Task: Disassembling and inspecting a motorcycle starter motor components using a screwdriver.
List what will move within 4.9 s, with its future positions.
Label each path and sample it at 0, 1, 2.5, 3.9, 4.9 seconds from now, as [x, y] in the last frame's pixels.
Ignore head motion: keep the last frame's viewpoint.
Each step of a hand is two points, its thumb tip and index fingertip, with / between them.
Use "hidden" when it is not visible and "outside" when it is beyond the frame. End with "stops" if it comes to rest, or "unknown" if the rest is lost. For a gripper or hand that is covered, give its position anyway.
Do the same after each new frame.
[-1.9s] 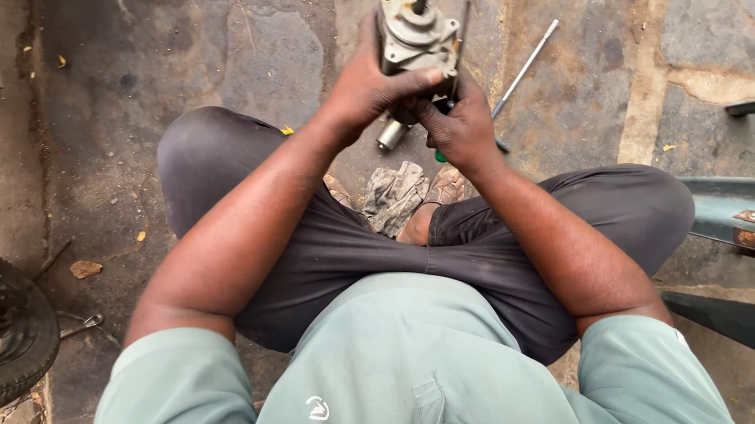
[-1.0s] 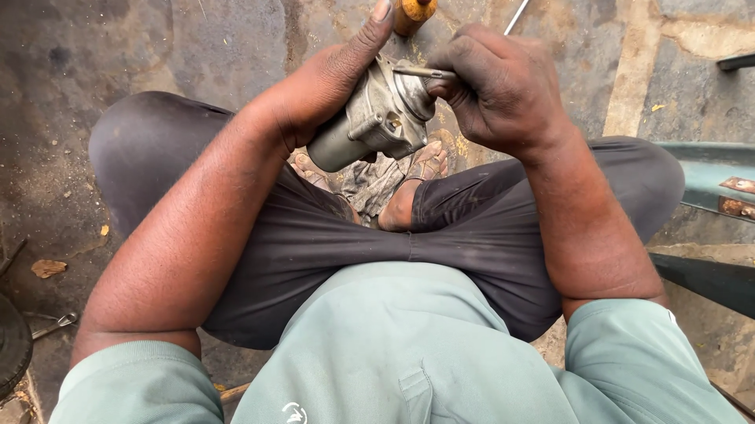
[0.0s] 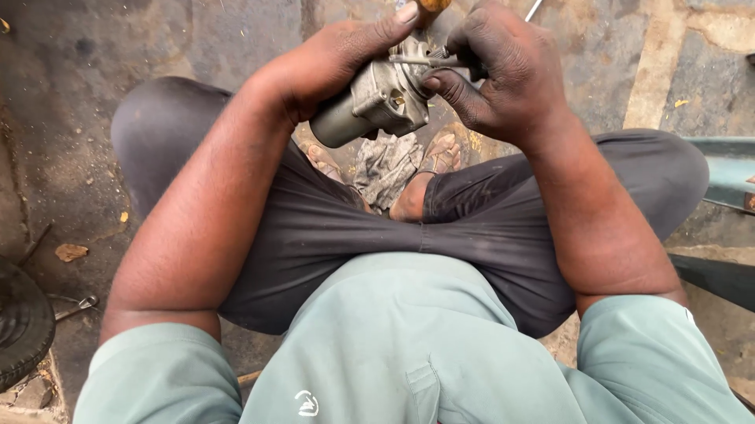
silver starter motor with olive cylindrical body: [374, 100] [347, 61] [372, 79] [366, 120] [370, 110]
green-handled screwdriver: [455, 64] [474, 81] hidden hidden [441, 152]
dirty grey rag: [386, 168] [386, 168] outside [405, 61] [401, 45]
left hand: [399, 10]/[418, 55] [383, 37]/[395, 58] [401, 36]/[404, 44] [399, 88]/[409, 86] [395, 67]/[403, 78]
right hand: [422, 73]/[453, 44] [443, 35]/[449, 52] [436, 54]/[434, 18] [421, 102]/[432, 80] [426, 81]/[426, 61]

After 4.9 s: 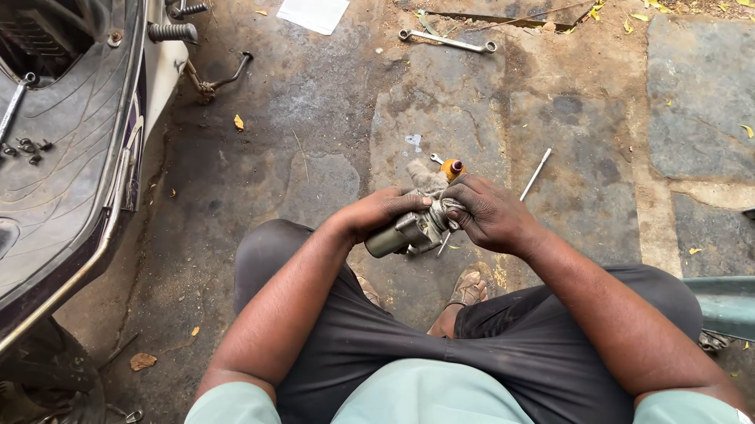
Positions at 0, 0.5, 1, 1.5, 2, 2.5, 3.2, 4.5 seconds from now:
silver starter motor with olive cylindrical body: [407, 231] [430, 216] [411, 233] [430, 212] [413, 221] [421, 212] [413, 234] [404, 198]
dirty grey rag: [431, 188] [453, 260] [443, 180] [465, 264] [435, 175] [528, 211] [443, 209] [466, 241]
left hand: [426, 202]/[432, 210] [442, 233]/[416, 201] [431, 200]/[437, 212] [448, 240]/[426, 189] [439, 211]/[432, 193] [424, 179]/[429, 191] [437, 193]/[440, 227] [420, 177]/[401, 170]
right hand: [448, 212]/[448, 199] [445, 204]/[441, 219] [448, 213]/[446, 198] [455, 196]/[450, 211] [456, 206]/[452, 188] [550, 152]/[544, 144] [455, 225]/[455, 210] [444, 206]/[452, 209]

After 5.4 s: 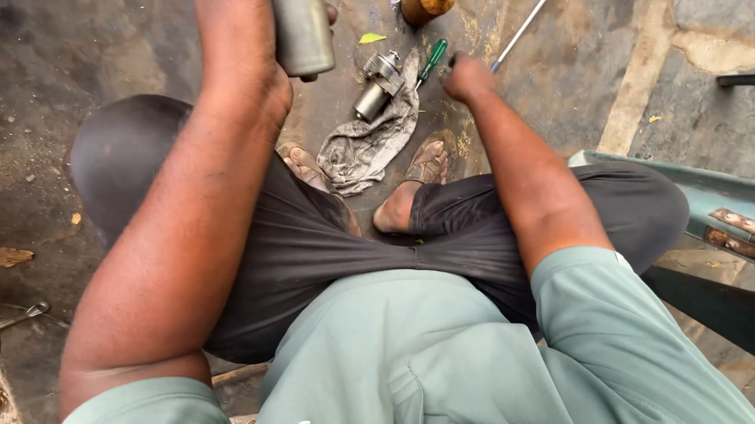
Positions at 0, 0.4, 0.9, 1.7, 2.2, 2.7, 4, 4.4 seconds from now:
silver starter motor with olive cylindrical body: [302, 26] [352, 70] [378, 106] [359, 111] [363, 114] [365, 118] [361, 114] [354, 110]
green-handled screwdriver: [426, 71] [448, 136] [476, 188] [382, 193] [384, 203] [379, 202] [389, 188] [390, 183]
left hand: outside [335, 8]/[354, 39] [350, 54]/[378, 81] [315, 77]/[370, 90] [326, 85]/[376, 94] [328, 87]/[377, 96] [322, 91]/[366, 95] [313, 90]/[349, 91]
right hand: [445, 84]/[456, 76] [457, 148]/[454, 144] [474, 192]/[483, 184] [389, 202]/[382, 215] [403, 199]/[383, 226] [391, 207]/[378, 227] [388, 206]/[385, 174] [394, 195]/[394, 174]

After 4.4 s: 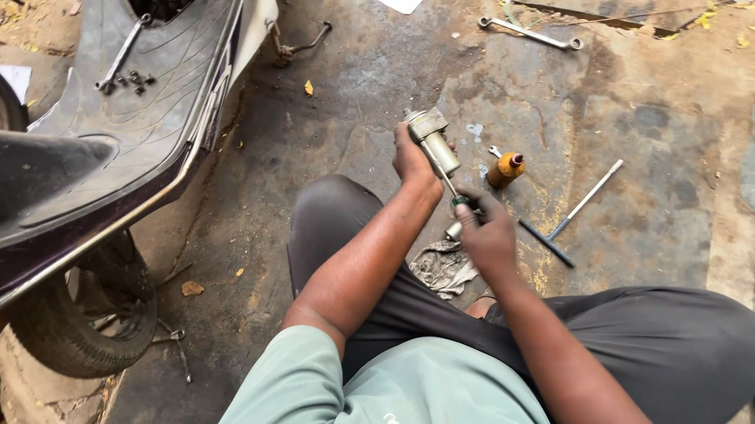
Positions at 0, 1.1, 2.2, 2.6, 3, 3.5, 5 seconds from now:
silver starter motor with olive cylindrical body: [432, 140] [428, 141] [426, 141] [431, 139] [430, 138] [431, 139] [421, 152]
green-handled screwdriver: [457, 198] [482, 177] [478, 176] [478, 178] [479, 177] [482, 175] [486, 185]
left hand: [402, 121]/[430, 125] [396, 120]/[414, 124] [398, 118]/[409, 127] [401, 119]/[410, 125] [398, 121]/[411, 122] [401, 121]/[411, 125] [398, 130]/[420, 126]
right hand: [459, 208]/[461, 192] [505, 188]/[513, 181] [497, 193]/[513, 179] [506, 192]/[512, 184] [510, 186]/[509, 183] [512, 185]/[518, 179] [503, 200]/[537, 182]

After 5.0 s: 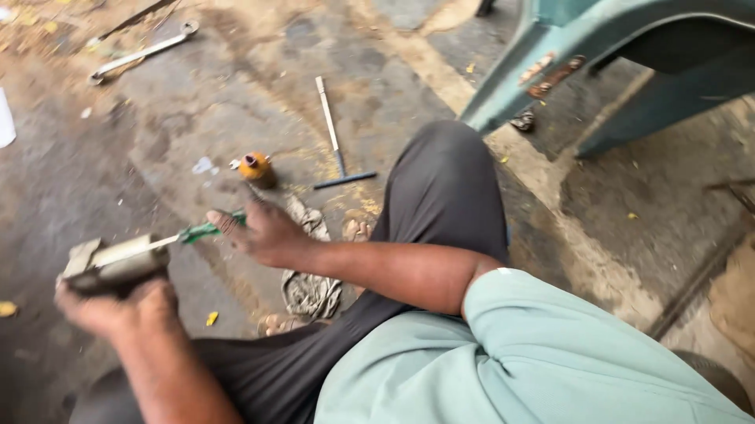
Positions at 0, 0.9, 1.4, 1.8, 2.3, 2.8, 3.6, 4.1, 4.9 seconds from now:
silver starter motor with olive cylindrical body: [114, 264] [101, 274] [102, 270] [84, 273] [52, 279] [71, 265] [73, 263] [98, 252] [106, 249]
green-handled screwdriver: [183, 237] [176, 243] [175, 244] [177, 258] [190, 252] [182, 253] [186, 253] [196, 246] [192, 245]
left hand: [56, 282]/[75, 250] [39, 297]/[76, 258] [21, 295]/[50, 266] unknown
right hand: [210, 230]/[219, 184] [200, 241]/[205, 193] [198, 246]/[196, 200] [208, 262]/[199, 246] [200, 262]/[191, 244] [193, 265]/[180, 246] [198, 263]/[187, 251] [194, 264]/[181, 238] [189, 257]/[176, 236]

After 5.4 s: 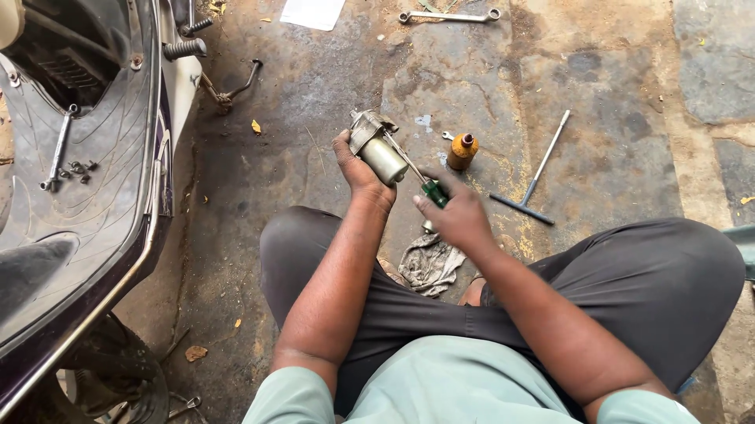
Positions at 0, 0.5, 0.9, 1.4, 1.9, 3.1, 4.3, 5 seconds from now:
silver starter motor with olive cylindrical body: [377, 146] [379, 143] [377, 150] [361, 147] stops
green-handled screwdriver: [425, 181] [430, 180] [426, 183] [414, 168] stops
left hand: [343, 130]/[370, 125] [346, 127]/[373, 123] [343, 133]/[372, 128] [326, 137]/[352, 128] stops
right hand: [423, 190]/[423, 172] [429, 190]/[427, 172] [426, 195]/[432, 168] [435, 182]/[432, 180] [426, 189]/[433, 171] [443, 174]/[453, 159] [441, 170]/[453, 152] [447, 170]/[441, 175]

